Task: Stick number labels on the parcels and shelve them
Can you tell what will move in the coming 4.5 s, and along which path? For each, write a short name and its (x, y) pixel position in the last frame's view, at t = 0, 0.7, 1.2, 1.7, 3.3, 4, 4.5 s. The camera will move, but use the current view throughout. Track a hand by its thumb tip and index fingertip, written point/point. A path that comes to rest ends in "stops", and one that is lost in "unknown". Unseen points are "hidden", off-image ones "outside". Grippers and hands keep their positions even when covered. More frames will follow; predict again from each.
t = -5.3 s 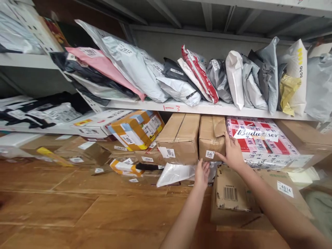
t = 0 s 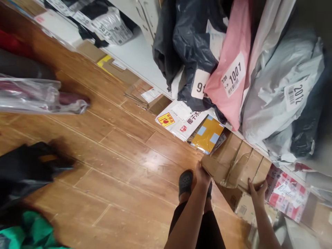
large printed cardboard box: (244, 206) (244, 206) (244, 206) (247, 202) (224, 207) (249, 221) (294, 245)
wide brown taped cardboard box: (223, 158) (230, 148) stops
left hand: (200, 160)/(205, 156) (187, 150)/(177, 148) (222, 203)/(215, 197) (246, 201)/(242, 190) unknown

